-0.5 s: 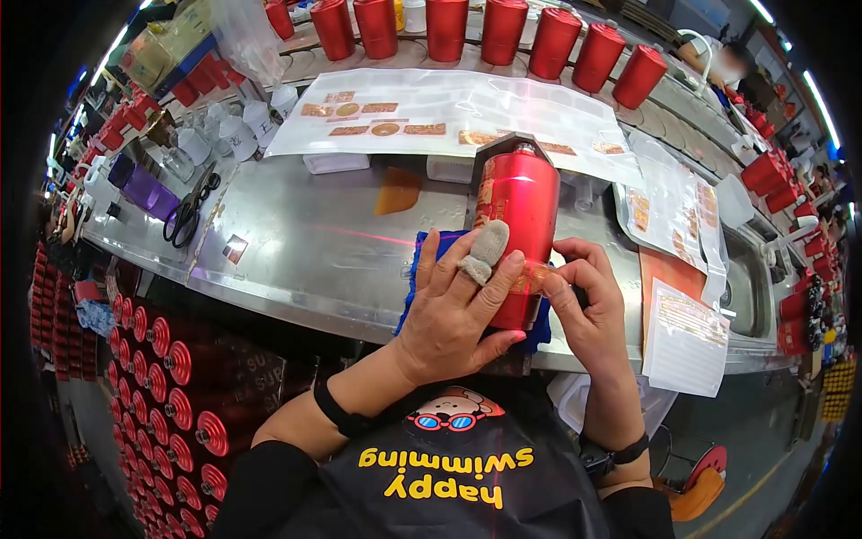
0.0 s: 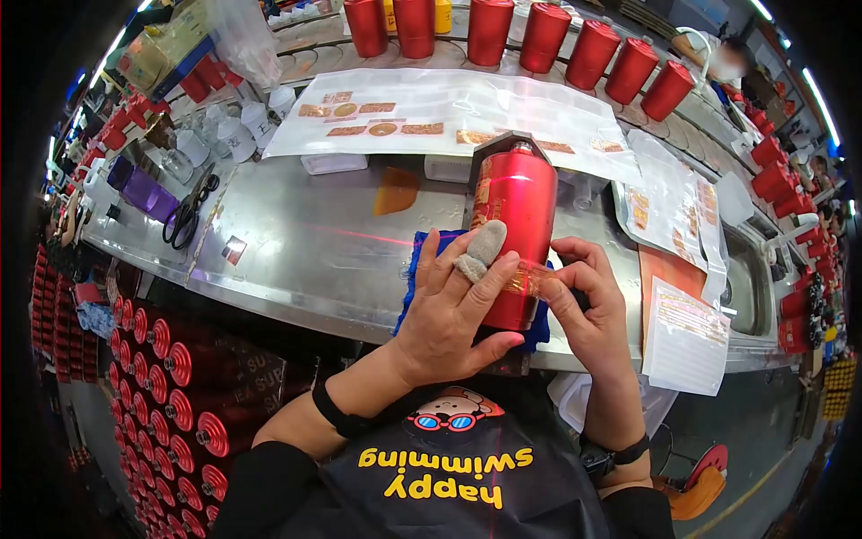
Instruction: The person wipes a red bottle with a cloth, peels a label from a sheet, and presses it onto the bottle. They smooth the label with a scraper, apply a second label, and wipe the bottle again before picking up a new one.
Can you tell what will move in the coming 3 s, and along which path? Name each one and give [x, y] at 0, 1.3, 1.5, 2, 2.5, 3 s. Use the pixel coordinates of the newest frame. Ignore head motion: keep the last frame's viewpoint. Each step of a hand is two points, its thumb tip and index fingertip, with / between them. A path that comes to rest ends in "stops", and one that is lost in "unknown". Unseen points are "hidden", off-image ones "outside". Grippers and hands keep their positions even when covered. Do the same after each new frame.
left hand: [522, 339]/[516, 257] [504, 266]/[522, 252] [505, 264]/[515, 259] [510, 272]/[521, 258] [482, 301]/[485, 255] [500, 332]/[505, 278]
right hand: [542, 285]/[546, 286] [521, 290]/[530, 276] [524, 305]/[539, 280] [516, 305]/[538, 286] [533, 286]/[546, 287] [541, 277]/[549, 285]

